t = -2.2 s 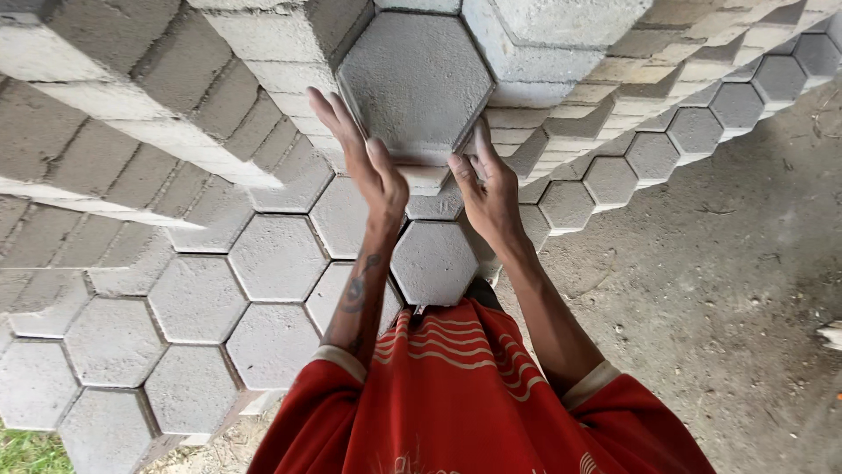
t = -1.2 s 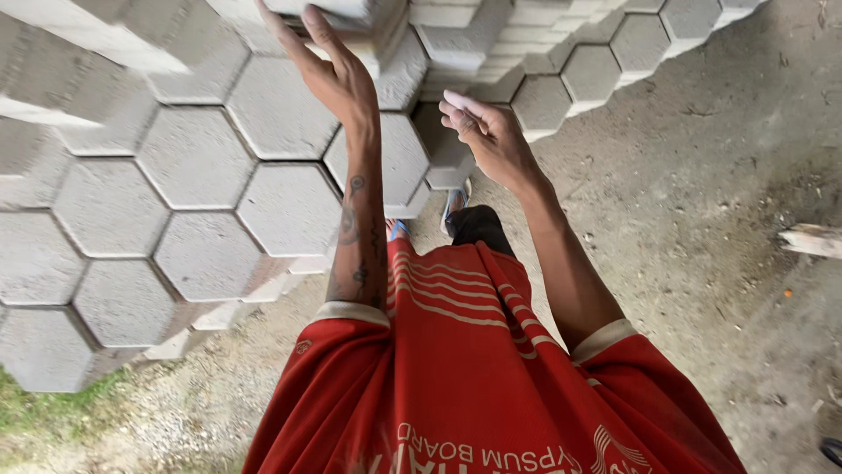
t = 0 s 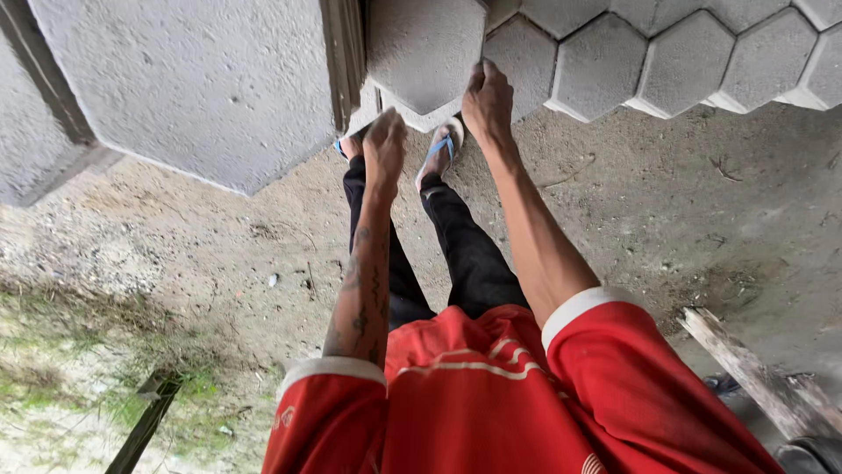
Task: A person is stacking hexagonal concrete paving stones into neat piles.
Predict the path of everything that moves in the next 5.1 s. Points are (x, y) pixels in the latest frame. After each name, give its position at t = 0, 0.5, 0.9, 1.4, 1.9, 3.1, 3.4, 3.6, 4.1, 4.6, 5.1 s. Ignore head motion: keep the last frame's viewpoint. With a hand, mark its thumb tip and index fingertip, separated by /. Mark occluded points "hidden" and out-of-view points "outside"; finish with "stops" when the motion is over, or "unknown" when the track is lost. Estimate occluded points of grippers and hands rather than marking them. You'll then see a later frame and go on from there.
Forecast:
hexagonal concrete paving stone: (424, 47) (436, 82) (430, 89) (436, 95) (431, 95) (539, 332) hidden hidden hidden hidden hidden
left hand: (402, 119)/(398, 111) (395, 124)/(391, 120) (397, 129)/(383, 121) (403, 130)/(381, 116) (404, 135)/(380, 126) (418, 323)/(356, 236) unknown
right hand: (479, 68)/(471, 76) (496, 92)/(510, 65) (477, 62)/(473, 36) (473, 71)/(478, 52) (478, 67)/(478, 51) (624, 334)/(650, 230) unknown

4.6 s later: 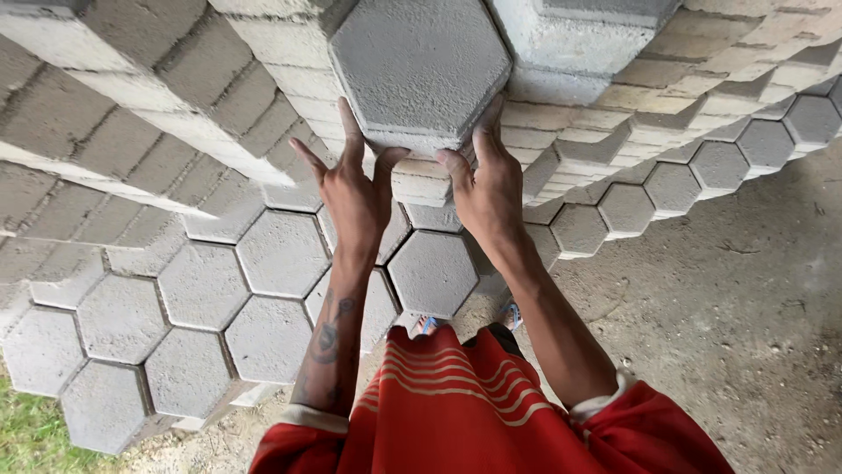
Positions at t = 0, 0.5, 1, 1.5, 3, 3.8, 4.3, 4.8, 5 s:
hexagonal concrete paving stone: (420, 66) (420, 84) (422, 88) (446, 136) (427, 86) hidden hidden hidden hidden
left hand: (401, 147)/(340, 108) (398, 155)/(341, 107) (353, 113)/(319, 75) (417, 193)/(342, 141) (428, 160)/(339, 103) (520, 307)/(511, 295) (521, 317)/(516, 317) (487, 298)/(490, 308) (479, 288)/(471, 288)
right hand: (442, 153)/(497, 99) (441, 154)/(497, 101) (472, 182)/(473, 156) (461, 231)/(530, 143) (457, 157)/(491, 111) (573, 297)/(566, 285) (557, 302)/(552, 297) (499, 251)/(504, 238) (502, 257)/(509, 251)

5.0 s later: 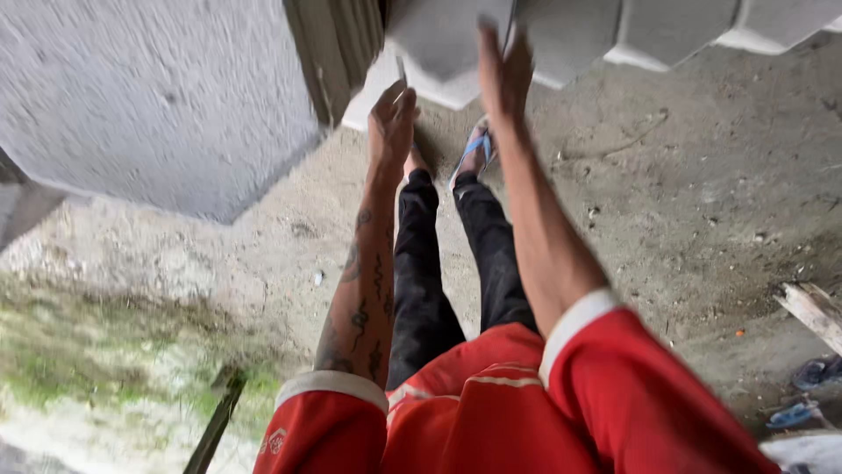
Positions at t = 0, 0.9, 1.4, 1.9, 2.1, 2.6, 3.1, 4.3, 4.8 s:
hexagonal concrete paving stone: (445, 32) (461, 83) (464, 102) (576, 460) hidden hidden hidden hidden hidden
left hand: (411, 96)/(402, 86) (435, 116)/(398, 107) (441, 124)/(405, 100) (475, 368)/(411, 289) outside unknown
right hand: (484, 30)/(509, 18) (485, 72)/(511, 35) (488, 84)/(521, 71) (612, 352)/(636, 268) outside unknown

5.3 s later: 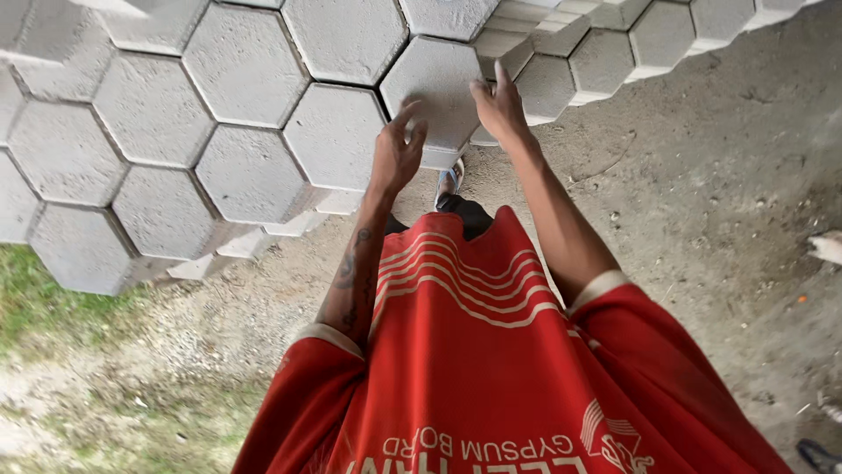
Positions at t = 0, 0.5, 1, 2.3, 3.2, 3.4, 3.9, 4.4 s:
hexagonal concrete paving stone: (433, 92) (443, 113) (448, 127) (307, 16) outside outside hidden hidden
hexagonal concrete paving stone: hidden (428, 66) (428, 66) (428, 66) (428, 66) (428, 66) (428, 66) (431, 97)
left hand: (423, 122)/(422, 102) (389, 117)/(399, 96) (425, 101)/(417, 84) outside outside outside (326, 96)/(323, 76) (440, 160)/(430, 176)
right hand: (476, 79)/(495, 69) (474, 119)/(487, 116) (480, 141)/(490, 147) outside/(365, 23) outside outside (453, 137)/(453, 127) (476, 86)/(487, 77)

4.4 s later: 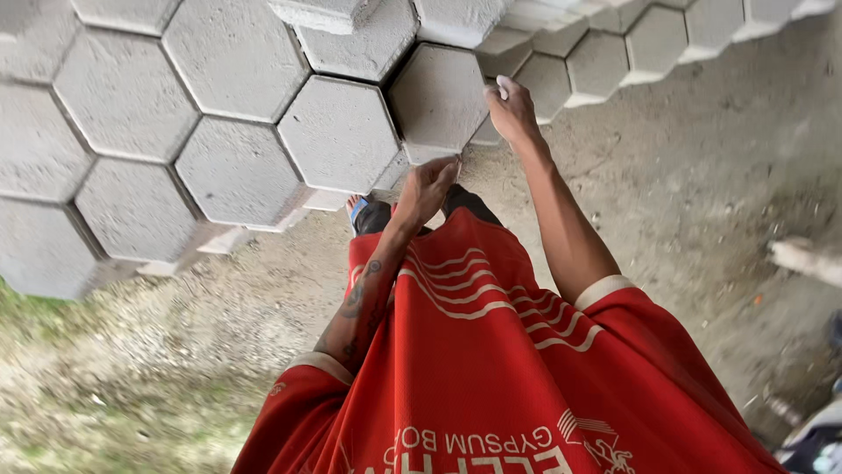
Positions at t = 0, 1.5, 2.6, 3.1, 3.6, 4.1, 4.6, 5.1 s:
hexagonal concrete paving stone: (439, 97) (467, 115) (331, 1) outside outside outside outside outside
left hand: (453, 169)/(441, 185) (456, 152)/(415, 155) outside/(263, 1) (314, 53)/outside outside outside outside outside
right hand: (489, 89)/(498, 80) (482, 85)/(492, 60) (387, 19)/(432, 2) (331, 47)/(382, 8) (322, 12)/outside outside outside outside

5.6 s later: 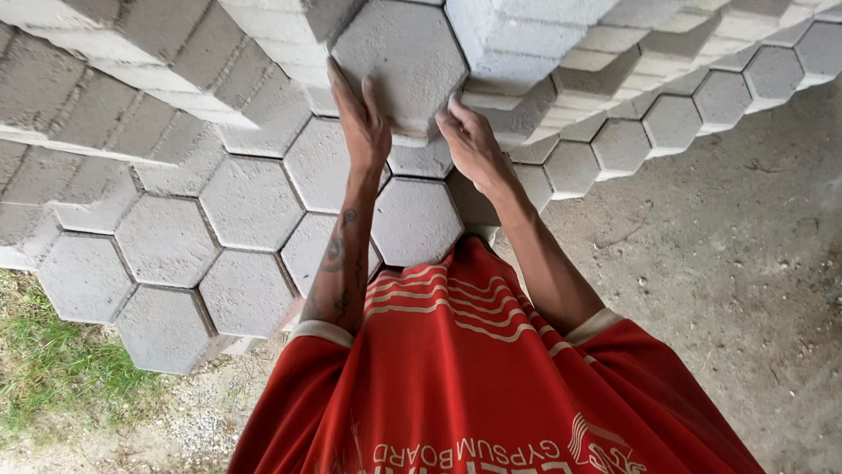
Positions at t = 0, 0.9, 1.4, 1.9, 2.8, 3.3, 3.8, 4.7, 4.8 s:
hexagonal concrete paving stone: (399, 66) hidden hidden hidden hidden (400, 47) (400, 47) hidden hidden
hexagonal concrete paving stone: (471, 201) (471, 201) (488, 183) (499, 205) (533, 214) (517, 167) (426, 98) (388, 14) (380, 20)
left hand: (366, 82)/(327, 58) (510, 230)/(504, 228) (484, 257)/(478, 257) (476, 237)/(462, 233) (517, 239)/(484, 238) (462, 186)/(427, 170) (385, 106)/(332, 72) (399, 110)/(325, 47) (398, 109)/(319, 46)
right hand: (440, 110)/(445, 117) (572, 204)/(571, 200) (504, 179)/(512, 177) (532, 194)/(540, 181) (551, 195)/(550, 181) (563, 171)/(567, 138) (491, 98)/(495, 81) (411, 107)/(454, 58) (412, 108)/(453, 58)

